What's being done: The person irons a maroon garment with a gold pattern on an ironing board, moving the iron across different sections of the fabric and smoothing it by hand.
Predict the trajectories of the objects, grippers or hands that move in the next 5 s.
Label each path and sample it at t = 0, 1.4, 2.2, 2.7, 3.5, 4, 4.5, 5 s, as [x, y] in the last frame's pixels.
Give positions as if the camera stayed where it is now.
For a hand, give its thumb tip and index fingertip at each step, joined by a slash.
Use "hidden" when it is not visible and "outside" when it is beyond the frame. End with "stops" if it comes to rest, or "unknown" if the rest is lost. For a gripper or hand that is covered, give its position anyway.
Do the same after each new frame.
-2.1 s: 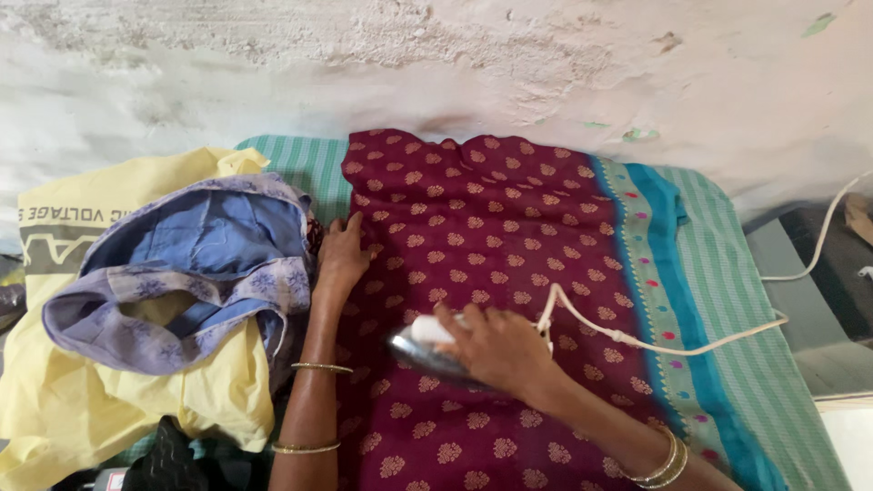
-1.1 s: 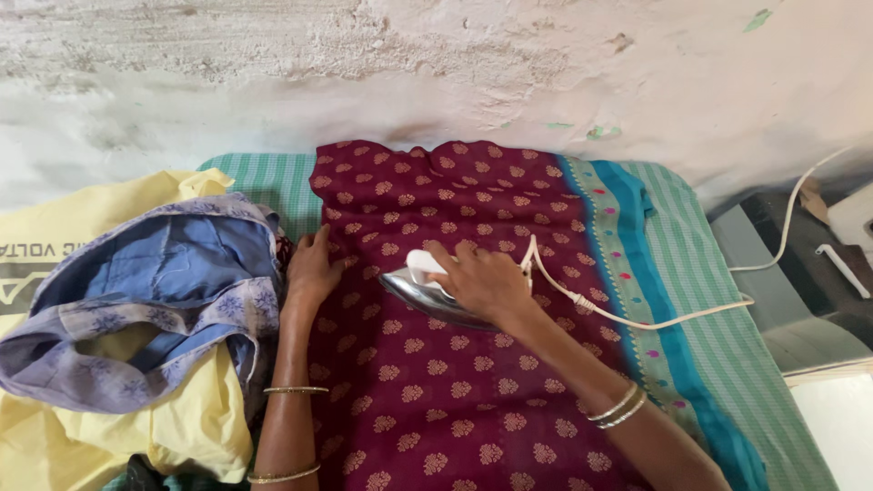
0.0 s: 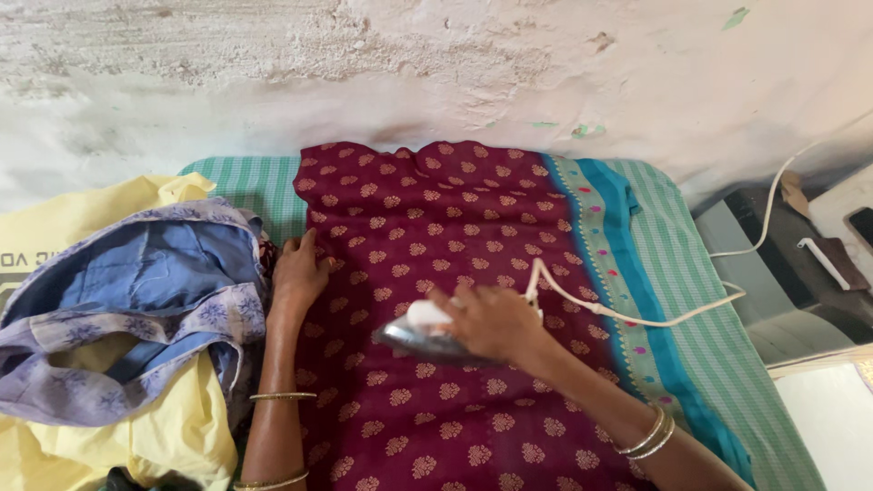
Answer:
white and steel electric iron: [447, 334] [572, 293] [620, 319] [637, 277] [620, 264] [637, 260] [660, 293] [659, 323]
left hand: [330, 261]/[308, 227] [337, 277]/[316, 227] stops
right hand: [443, 321]/[438, 286] [569, 266]/[584, 249] [622, 292]/[638, 277] [638, 250]/[654, 233] [621, 243]/[631, 222] [636, 232]/[651, 219] [669, 267]/[682, 253] [668, 301]/[673, 280]

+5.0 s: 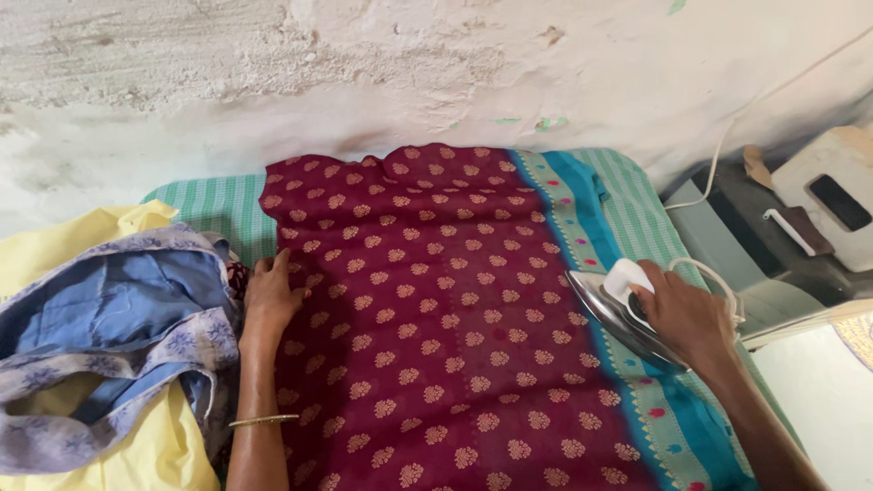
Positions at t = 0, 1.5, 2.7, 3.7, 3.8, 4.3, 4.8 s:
white and steel electric iron: [630, 311] [645, 270] [653, 274] [592, 307] [573, 321] [515, 318] [474, 352]
left hand: [306, 294]/[282, 247] [302, 299]/[281, 251] [290, 301]/[285, 250] [297, 293]/[284, 247] stops
right hand: [637, 288]/[641, 268] [649, 231]/[664, 232] [653, 244]/[673, 242] [584, 289]/[596, 269] [561, 301]/[569, 280] [508, 302]/[507, 274] [464, 351]/[462, 318]

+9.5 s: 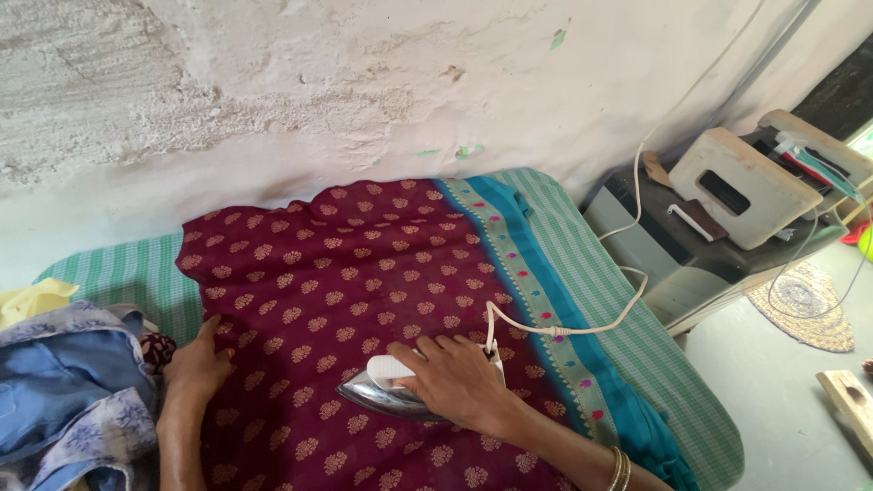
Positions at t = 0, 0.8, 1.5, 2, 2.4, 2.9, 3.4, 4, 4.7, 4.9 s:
white and steel electric iron: [406, 381] [396, 358] [348, 407] [302, 377] [271, 390] [256, 445] [262, 432] [239, 334] [312, 324] [358, 318]
left hand: [231, 354]/[213, 316] [222, 351]/[209, 316] [206, 356]/[186, 303] [200, 351]/[205, 336] [191, 334]/[184, 316] [144, 336]/[125, 294] [114, 344]/[95, 303] [118, 345]/[96, 301] [215, 343]/[186, 312] [254, 352]/[217, 325]
right hand: [398, 387]/[395, 349] [381, 358]/[379, 325] [336, 413]/[320, 380] [276, 380]/[278, 347] [245, 409]/[238, 368] [235, 456]/[230, 411] [243, 464]/[242, 409] [205, 326]/[217, 293] [283, 313]/[298, 281] [337, 300]/[349, 275]

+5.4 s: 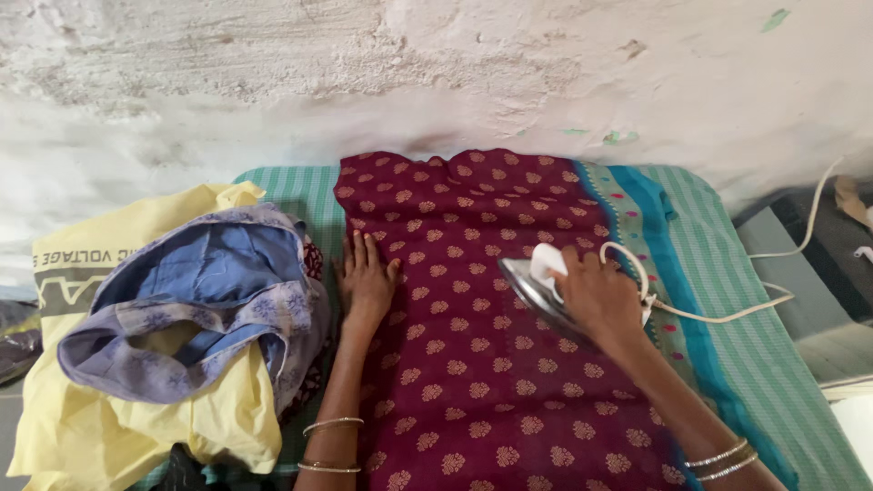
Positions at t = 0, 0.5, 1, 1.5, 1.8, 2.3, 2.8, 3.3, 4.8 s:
white and steel electric iron: [559, 289] [603, 301] [663, 298] [695, 296] [686, 305] [633, 335] [550, 352] [453, 360] [384, 338]
left hand: [397, 261]/[365, 234] [391, 255]/[364, 235] [382, 254]/[362, 234] [367, 269]/[349, 230] [364, 274]/[344, 233] [345, 283]/[342, 251] [338, 265]/[338, 256] [334, 240]/[334, 224] [278, 211]/[287, 198]
right hand: [555, 277]/[569, 259] [599, 282]/[618, 268] [662, 271]/[685, 266] [696, 262]/[719, 263] [687, 276]/[710, 277] [636, 318]/[641, 293] [549, 347]/[544, 309] [445, 357]/[439, 321] [364, 336]/[370, 299]

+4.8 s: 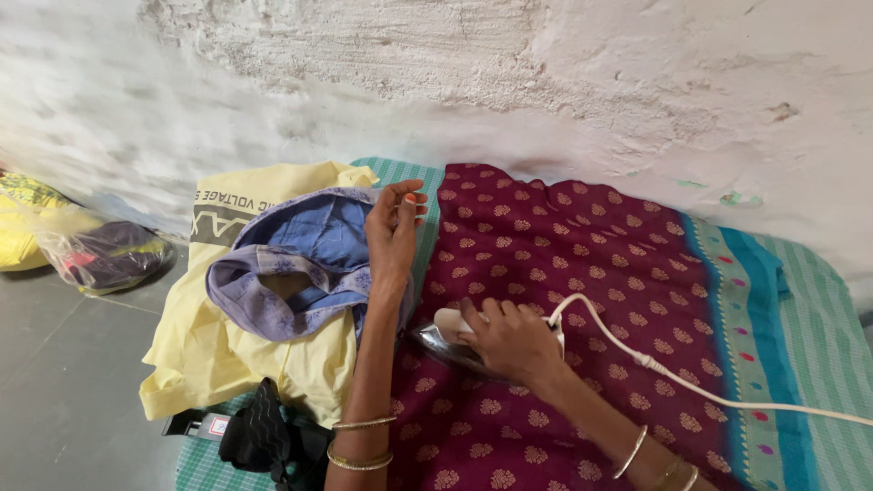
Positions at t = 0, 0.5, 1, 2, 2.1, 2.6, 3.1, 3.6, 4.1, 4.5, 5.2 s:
white and steel electric iron: [477, 340] [496, 265] [561, 289] [855, 384] [855, 385] [861, 387] outside outside stops
maroon gold-patterned garment with teal border: [593, 341] [593, 341] [593, 341] [593, 341] [593, 341] [597, 357] [602, 359] [600, 360] [598, 359] [595, 361] [611, 369]
left hand: [411, 196]/[420, 187] [420, 200]/[429, 192] [465, 225]/[459, 216] [440, 267]/[430, 256] [440, 263]/[430, 257] [440, 258]/[433, 275] [435, 286]/[448, 283] [450, 293]/[436, 266] [456, 305]/[447, 278] [441, 321]/[443, 286] [426, 330]/[433, 318]
right hand: [458, 332]/[468, 299] [483, 249]/[491, 229] [553, 267]/[571, 257] [872, 343]/outside outside [871, 348]/outside outside [809, 357]/[808, 337] [778, 367]/[785, 331] [786, 363]/[787, 346] [828, 431]/[833, 397]

